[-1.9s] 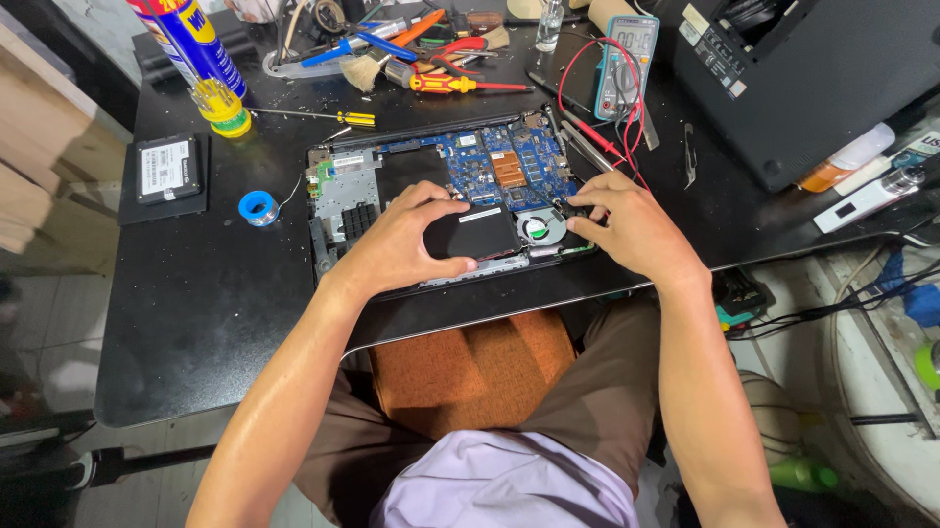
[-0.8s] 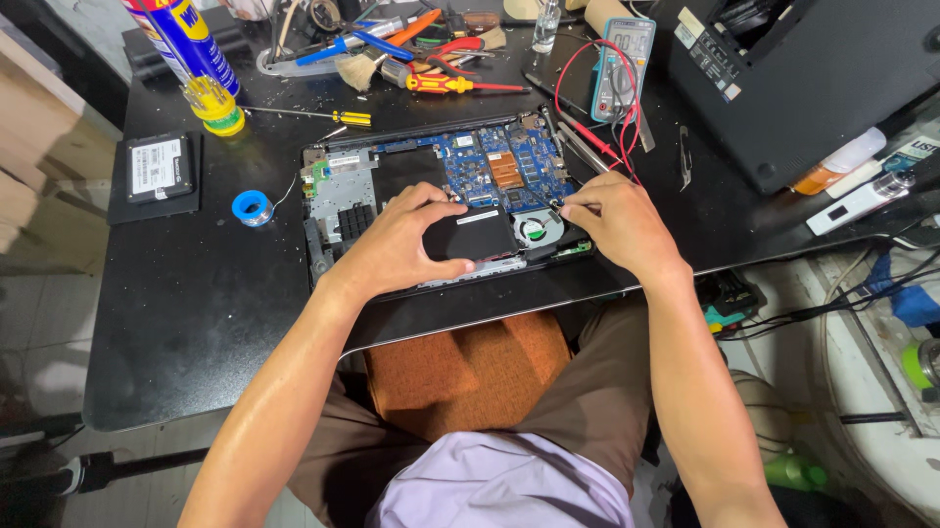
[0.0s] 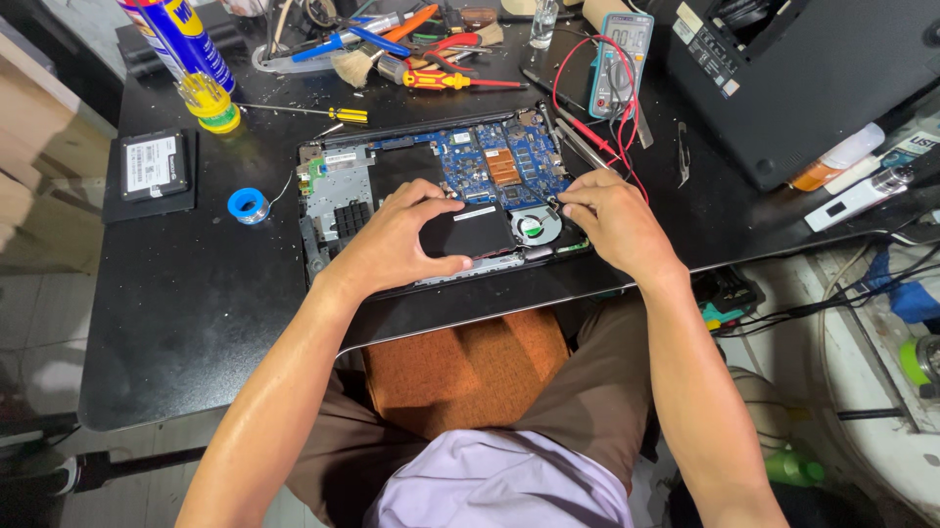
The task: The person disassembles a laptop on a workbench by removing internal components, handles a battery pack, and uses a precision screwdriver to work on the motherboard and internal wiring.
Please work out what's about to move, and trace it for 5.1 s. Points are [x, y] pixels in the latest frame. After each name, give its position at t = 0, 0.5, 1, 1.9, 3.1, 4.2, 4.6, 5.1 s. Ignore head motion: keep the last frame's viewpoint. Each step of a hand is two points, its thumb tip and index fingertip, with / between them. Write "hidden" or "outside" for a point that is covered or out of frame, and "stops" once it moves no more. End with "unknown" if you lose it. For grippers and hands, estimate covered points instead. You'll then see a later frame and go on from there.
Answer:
left hand: [465, 271]/[460, 208] [465, 272]/[459, 209] [466, 274]/[460, 209] [466, 277]/[463, 212] [421, 264]/[417, 210] [320, 221]/[325, 210] [324, 221]/[326, 209] [355, 238]/[334, 205]
right hand: [566, 210]/[561, 195] [566, 216]/[560, 199] [537, 251]/[541, 230] [523, 227]/[515, 215] [500, 198]/[493, 182] [393, 287]/[369, 232] [392, 286]/[364, 230] [385, 223]/[376, 213]

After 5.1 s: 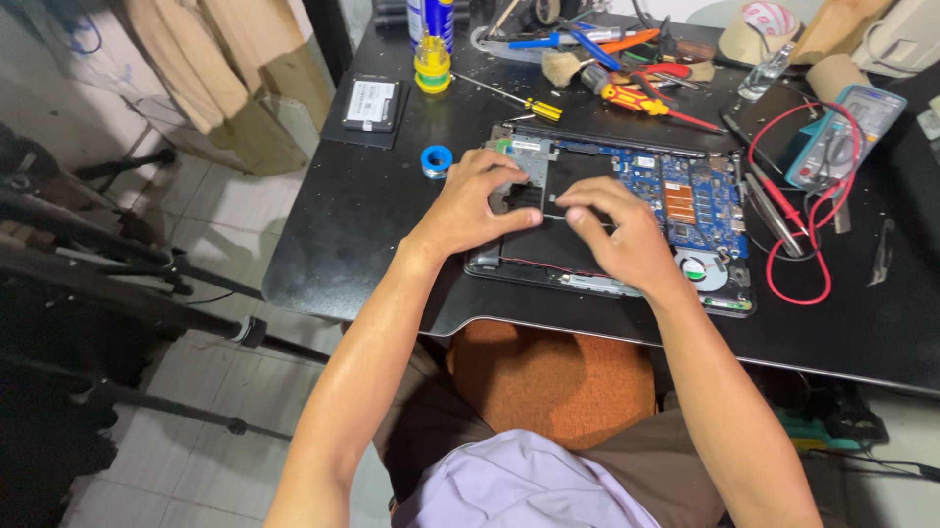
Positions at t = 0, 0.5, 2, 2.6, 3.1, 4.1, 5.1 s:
left hand: [532, 220]/[523, 184] [576, 256]/[578, 229] [493, 142]/[499, 136] [481, 125]/[476, 129] [487, 127]/[480, 131] stops
right hand: [572, 217]/[565, 205] [738, 170]/[726, 170] [624, 201]/[622, 182] [486, 226]/[483, 182] [490, 226]/[487, 188] [495, 236]/[493, 197] [494, 238]/[491, 199]

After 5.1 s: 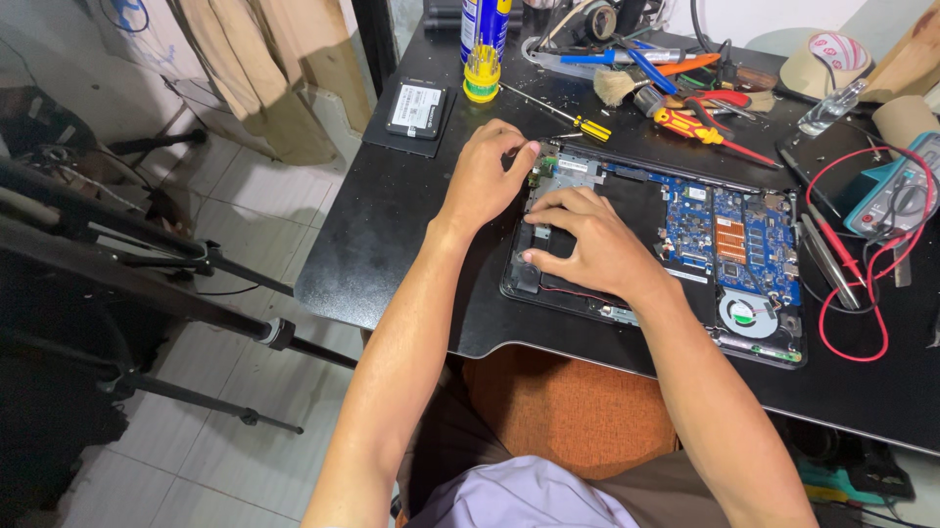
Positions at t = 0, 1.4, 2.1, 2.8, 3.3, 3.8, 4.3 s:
silver tweezers: [827, 261] [827, 261] [827, 261] [832, 247] [862, 231] [790, 197] [776, 210]
left hand: [535, 148]/[528, 151] [546, 154]/[538, 154] [641, 166]/[634, 162] [671, 242]/[676, 234] [671, 253]/[677, 241] [698, 335]/[713, 265] [702, 335]/[711, 263]
right hand: [528, 264]/[528, 223] [589, 208]/[601, 179] [826, 257]/[837, 247] [812, 264]/[828, 246] [850, 219]/[847, 220] [750, 199]/[786, 181] [733, 215]/[772, 198]

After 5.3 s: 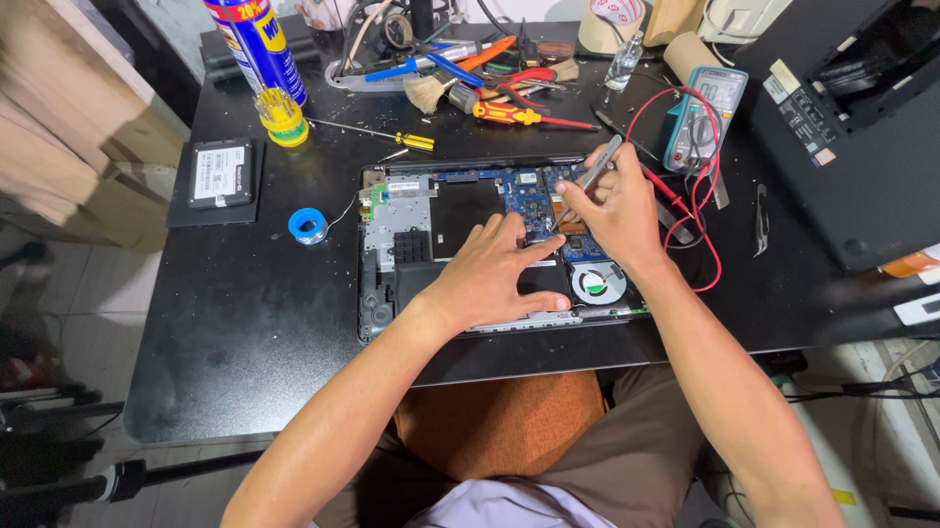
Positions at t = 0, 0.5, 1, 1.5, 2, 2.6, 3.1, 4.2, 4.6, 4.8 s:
silver tweezers: [589, 182] [589, 181] [592, 178] [587, 179] [587, 180] [595, 178] [583, 203] [610, 194] [694, 176] [697, 203]
left hand: [566, 316]/[559, 242] [565, 316]/[562, 244] [565, 314]/[559, 243] [566, 314]/[560, 244] [565, 315]/[559, 247] [566, 314]/[559, 244] [564, 314]/[559, 243] [523, 260]/[517, 247] [521, 252]/[516, 240] [536, 257]/[534, 242]
right hand: [564, 186]/[592, 165] [563, 188]/[592, 167] [567, 184]/[595, 163] [565, 188]/[588, 166] [564, 188]/[587, 168] [575, 183]/[593, 167] [563, 217]/[562, 203] [591, 195]/[582, 188] [700, 156]/[660, 180] [679, 194]/[675, 196]

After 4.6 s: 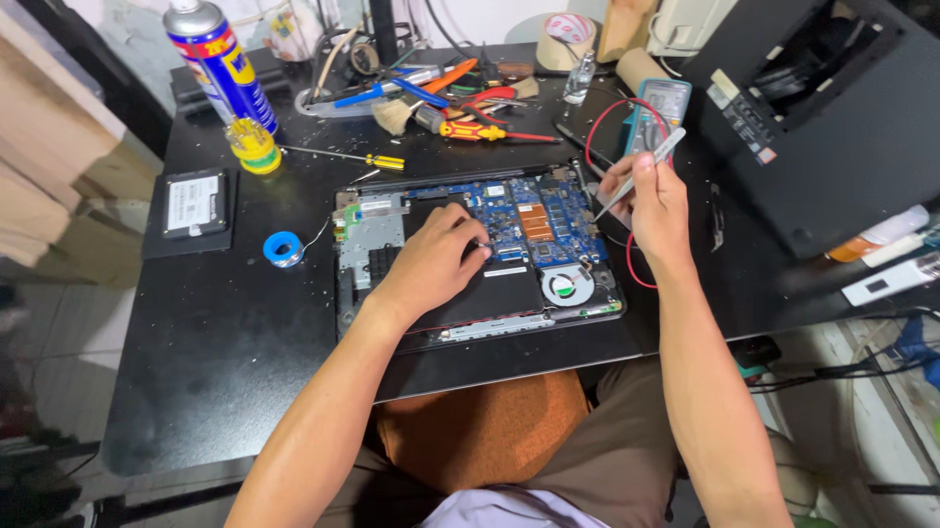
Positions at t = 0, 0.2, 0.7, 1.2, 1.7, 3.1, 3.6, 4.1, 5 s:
silver tweezers: [640, 173] [648, 198] [634, 208] [655, 166] [617, 202] [606, 203] stops
silver precision screwdriver: [582, 180] [582, 180] [582, 180] [582, 180] [582, 180] [582, 180] [584, 170] [591, 181] [367, 115]
left hand: [487, 255]/[482, 244] [502, 259]/[498, 244] [510, 264]/[509, 252] [494, 254]/[494, 243] [476, 254]/[476, 248] [487, 252]/[484, 238] [483, 243]/[482, 227] [480, 233]/[477, 218] [258, 161]/[263, 148]
right hand: [644, 155]/[612, 179] [630, 191]/[628, 193] [610, 209]/[605, 191] [647, 187]/[641, 171] [623, 213]/[622, 187] [619, 203]/[618, 191] [584, 179]/[574, 157] [590, 148]/[590, 136] [381, 119]/[397, 103]

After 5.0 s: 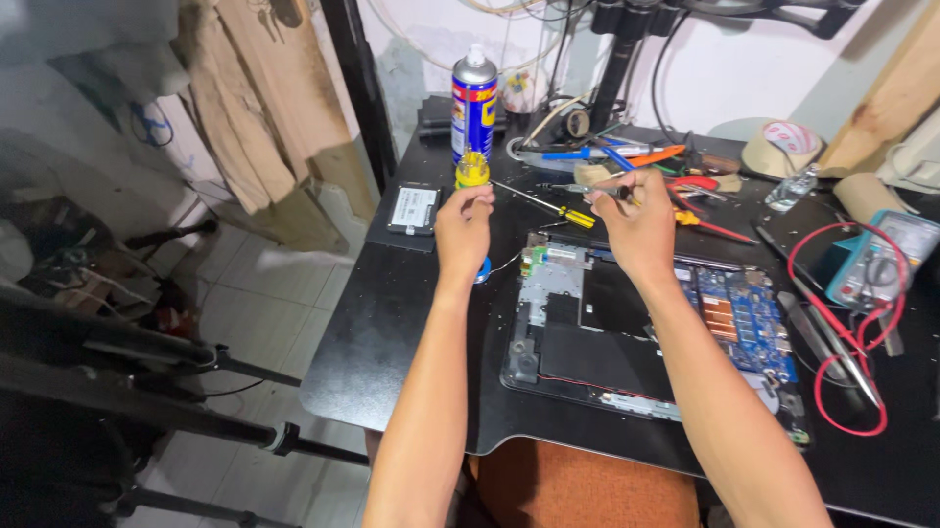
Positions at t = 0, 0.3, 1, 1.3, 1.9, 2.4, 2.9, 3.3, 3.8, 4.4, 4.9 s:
silver precision screwdriver: [595, 189] [587, 205] [573, 213] [577, 207] [617, 203] [619, 203] [621, 199] [626, 196] [631, 198] [639, 197] [754, 228]
left hand: [484, 200]/[489, 190] [483, 198]/[488, 189] [482, 202]/[489, 193] [486, 202]/[491, 194] [526, 220]/[532, 202] [535, 218]/[537, 205] [535, 214]/[534, 203] [536, 215]/[540, 202] [541, 215]/[545, 206] [554, 219]/[550, 199] [619, 284]/[618, 255]
right hand: [603, 195]/[624, 186] [581, 208]/[601, 201] [567, 218]/[590, 211] [578, 211]/[599, 202] [635, 201]/[653, 190] [642, 199]/[660, 190] [645, 196]/[658, 182] [650, 191]/[666, 177] [653, 191]/[667, 190] [657, 194]/[689, 173] [780, 220]/[846, 199]

